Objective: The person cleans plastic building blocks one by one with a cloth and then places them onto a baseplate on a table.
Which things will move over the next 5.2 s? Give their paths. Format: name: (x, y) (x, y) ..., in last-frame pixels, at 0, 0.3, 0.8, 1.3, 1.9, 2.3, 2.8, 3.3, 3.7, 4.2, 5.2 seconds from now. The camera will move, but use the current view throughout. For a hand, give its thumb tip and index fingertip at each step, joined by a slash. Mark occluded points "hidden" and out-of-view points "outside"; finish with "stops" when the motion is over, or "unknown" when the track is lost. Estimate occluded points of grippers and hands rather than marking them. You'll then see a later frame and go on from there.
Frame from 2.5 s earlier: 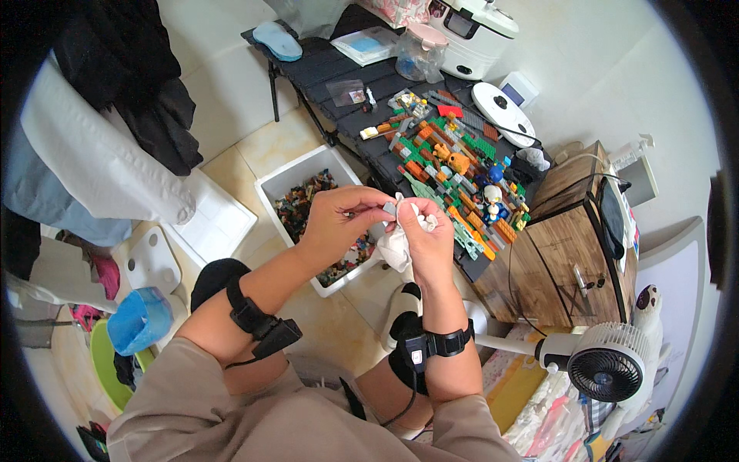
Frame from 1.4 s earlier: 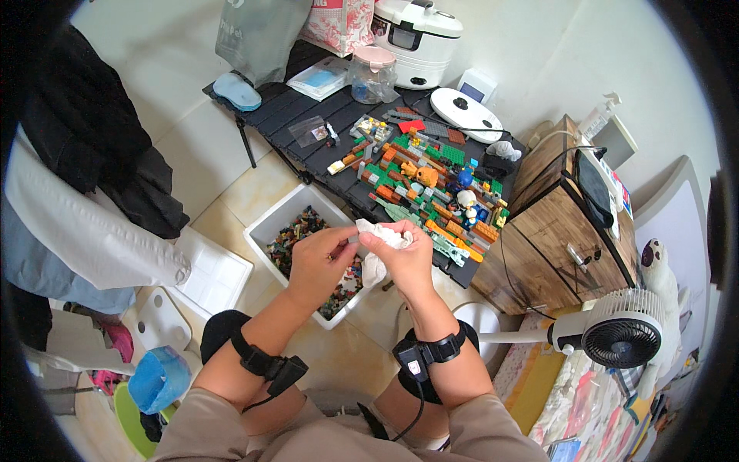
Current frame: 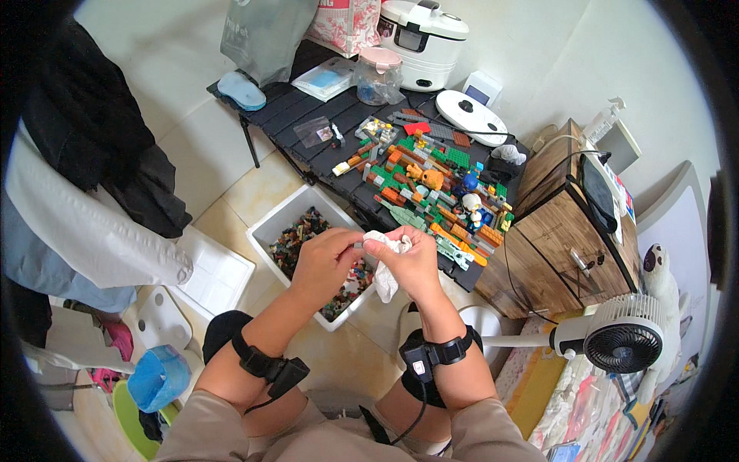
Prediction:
white cloth: (386, 256) (386, 256) (399, 252) (406, 248) (392, 258) (379, 252) (395, 246) (386, 259) (377, 252) (384, 256) (389, 261)
long gray brick: (358, 245) (363, 238) (377, 243) (373, 236) (378, 238) (379, 236) (363, 219) (360, 223) (348, 213) (347, 218) (374, 235)
left hand: (361, 252)/(362, 240) (356, 245)/(361, 232) (367, 239)/(374, 235) (365, 234)/(376, 227) (371, 239)/(380, 228) (375, 241)/(384, 233) (354, 220)/(363, 211) (351, 221)/(360, 213) (341, 213)/(348, 203) (338, 214)/(346, 207) (363, 238)/(374, 234)
right hand: (369, 245)/(383, 246) (377, 234)/(380, 238) (392, 223)/(387, 227) (406, 221)/(397, 208) (383, 236)/(389, 221) (386, 225)/(381, 220) (399, 218)/(401, 210) (384, 224)/(382, 226) (360, 245)/(372, 229) (380, 230)/(380, 227) (367, 241)/(369, 222)

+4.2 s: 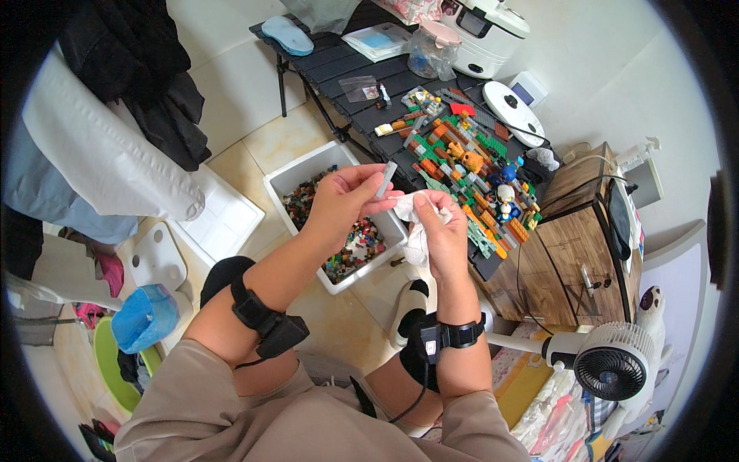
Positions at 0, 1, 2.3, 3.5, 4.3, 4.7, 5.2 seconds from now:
white cloth: (415, 226) (420, 233) (442, 234) (416, 227) (441, 234) (413, 235) (427, 209)
long gray brick: (386, 180) (410, 203) (408, 204) hidden (407, 205) (414, 197) (411, 215)
left hand: (379, 174)/(386, 169) (398, 204)/(409, 202) (400, 200)/(412, 199) (397, 203)/(407, 209) (398, 199)/(408, 200) (400, 200)/(409, 196) (408, 213)/(413, 208)
right hand: (417, 200)/(416, 196) (403, 208)/(408, 189) (453, 188)/(413, 188) (406, 201)/(408, 202) (456, 189)/(426, 190) (405, 209)/(410, 192) (430, 188)/(411, 200)

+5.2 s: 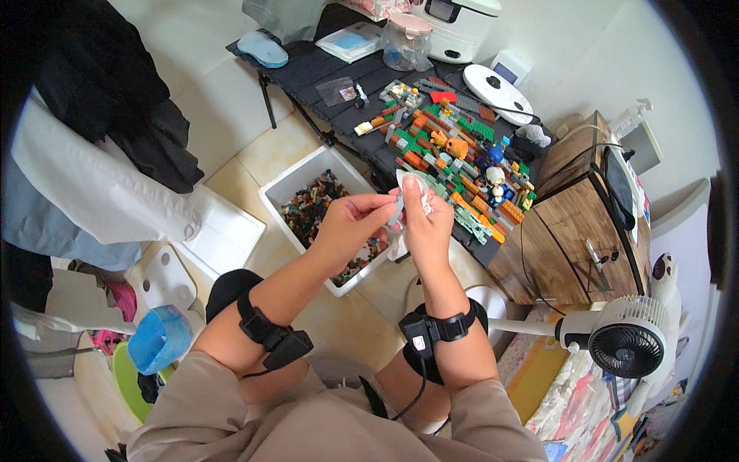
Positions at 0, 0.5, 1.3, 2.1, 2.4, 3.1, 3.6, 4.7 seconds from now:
white cloth: (411, 202) (418, 233) (418, 228) (403, 214) (399, 218) (526, 260) (509, 249) (523, 253)
long gray brick: (396, 210) (394, 209) (390, 206) (366, 194) (373, 207) (484, 207) (504, 211) hidden
left hand: (392, 209)/(398, 204) (378, 209)/(382, 194) (377, 212)/(386, 199) (366, 201)/(369, 188) (364, 211)/(375, 197) (472, 206)/(482, 199) (488, 207)/(499, 201) (458, 194)/(463, 184)
right hand: (411, 181)/(395, 195) (424, 190)/(388, 184) (401, 201)/(398, 202) (390, 198)/(389, 197) (384, 214)/(394, 214) (541, 231)/(533, 240) (521, 212)/(510, 208) (538, 221)/(530, 230)

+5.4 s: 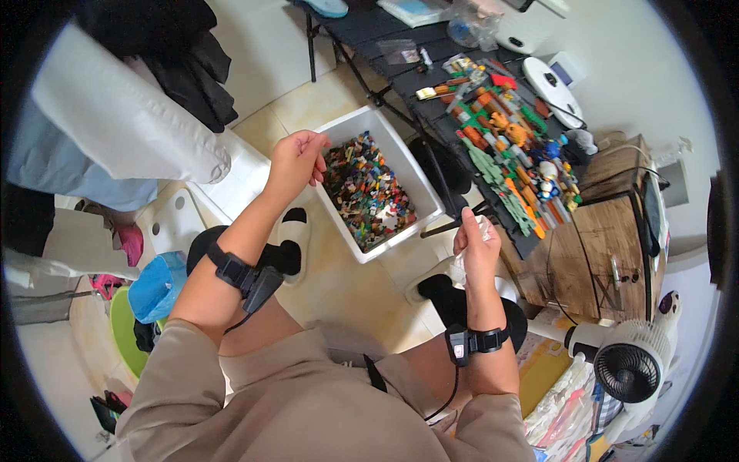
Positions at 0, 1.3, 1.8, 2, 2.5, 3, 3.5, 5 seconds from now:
white cloth: (471, 245) (473, 292) (467, 286) (466, 287) (463, 283) (438, 273) (446, 274) (455, 275)
left hand: (325, 144)/(329, 152) (332, 199)/(329, 198) (334, 199)/(332, 198) (327, 196)/(326, 196) (338, 178)/(330, 178) (353, 165)/(352, 168) (348, 165)/(338, 164) (337, 174)/(337, 173)
right hand: (465, 212)/(466, 232) (466, 260)/(471, 275) (458, 256)/(464, 271) (457, 255)/(462, 271) (453, 249)/(458, 265) (425, 235)/(429, 251) (437, 244)/(442, 262) (449, 246)/(453, 262)

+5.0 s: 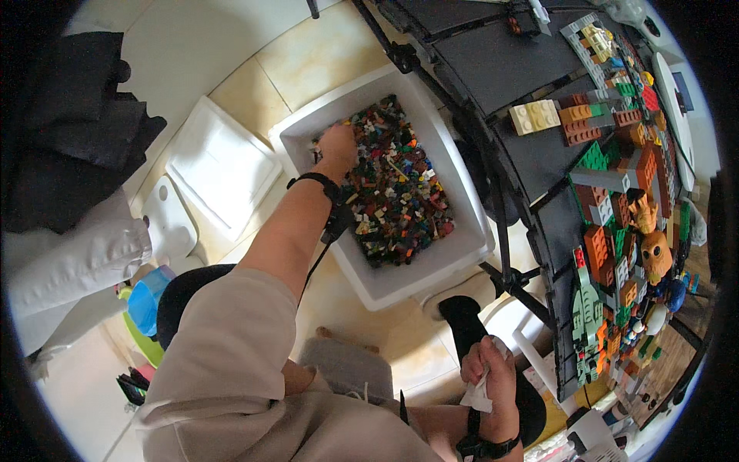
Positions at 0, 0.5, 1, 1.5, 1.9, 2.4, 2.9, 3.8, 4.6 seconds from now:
white cloth: (480, 386) (481, 381) (479, 381) (450, 389) (439, 351) (446, 343) (427, 327) (461, 305) (448, 380)
small orange brick: hidden hidden hidden (398, 165) (421, 275) (419, 295) (397, 279) (369, 229) (420, 344)
left hand: (349, 145)/(349, 143) (385, 160)/(388, 152) (398, 157)/(392, 163) (395, 163)/(399, 171) (410, 280)/(422, 278) (401, 302)/(413, 295) (385, 291)/(401, 266) (349, 228)/(389, 217) (418, 336)/(439, 325)
right hand: (489, 338)/(485, 360) (486, 332)/(485, 357) (484, 332)/(484, 358) (450, 341)/(450, 355) (416, 336)/(429, 321) (415, 321)/(413, 313) (383, 311)/(388, 306) (424, 280)/(426, 279) (500, 341)/(461, 308)

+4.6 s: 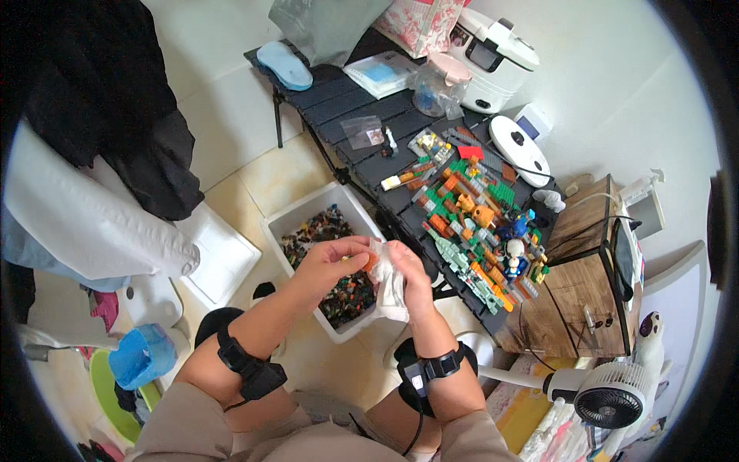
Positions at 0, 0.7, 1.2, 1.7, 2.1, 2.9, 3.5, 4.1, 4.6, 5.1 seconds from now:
white cloth: (388, 283) (402, 274) (404, 272) (402, 276) (408, 274) (412, 274) (411, 271) (405, 280) (414, 275) (410, 268)
small orange brick: (368, 262) (375, 242) (387, 245) (385, 244) (383, 243) (393, 241) (388, 253) (387, 247) (397, 245) (389, 242)
left hand: (366, 252)/(374, 254) (367, 235)/(379, 237) (380, 251)/(386, 237) (373, 257)/(381, 246) (380, 250)/(383, 238) (385, 251)/(393, 233) (384, 266)/(397, 240) (380, 258)/(393, 233) (387, 258)/(404, 237) (383, 245)/(397, 226)
right hand: (396, 242)/(381, 244) (398, 249)/(396, 242) (393, 250)/(392, 246) (392, 252)/(387, 249) (401, 249)/(390, 243) (405, 248)/(396, 243) (401, 246)/(397, 245) (394, 255)/(392, 241) (405, 247)/(400, 245) (400, 254)/(393, 245)

